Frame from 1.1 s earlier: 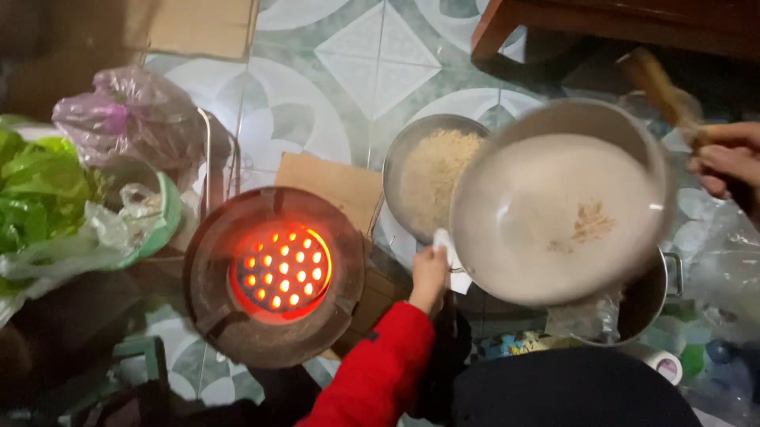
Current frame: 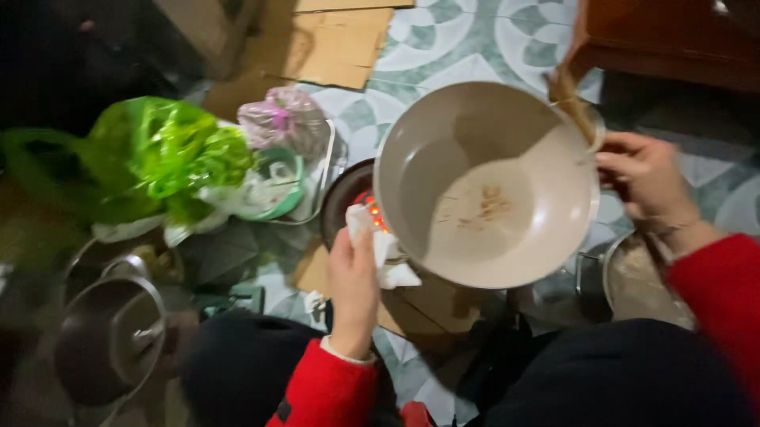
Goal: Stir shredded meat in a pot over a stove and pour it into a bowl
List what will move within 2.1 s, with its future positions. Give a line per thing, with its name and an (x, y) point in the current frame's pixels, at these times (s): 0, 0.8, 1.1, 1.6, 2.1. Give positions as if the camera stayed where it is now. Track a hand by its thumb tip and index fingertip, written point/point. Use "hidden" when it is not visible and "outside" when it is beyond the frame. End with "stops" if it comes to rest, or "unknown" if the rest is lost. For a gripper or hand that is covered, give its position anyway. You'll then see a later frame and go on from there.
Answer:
beige two-handled pot: (484, 185) (418, 187) (419, 189) (440, 182) (480, 170)
pair of long wooden chopsticks: (578, 115) (572, 187) (569, 228) (579, 269) (640, 264)
white paper tissue: (379, 246) (328, 255) (331, 251) (354, 192) (423, 131)
left hand: (364, 229)/(370, 253) (310, 237)/(318, 249) (312, 230)/(317, 252) (346, 181)/(338, 211) (423, 115)/(406, 134)
right hand: (596, 160)/(591, 140) (640, 205)/(619, 210) (571, 211)/(557, 231) (567, 271)/(542, 255) (611, 246)/(590, 234)

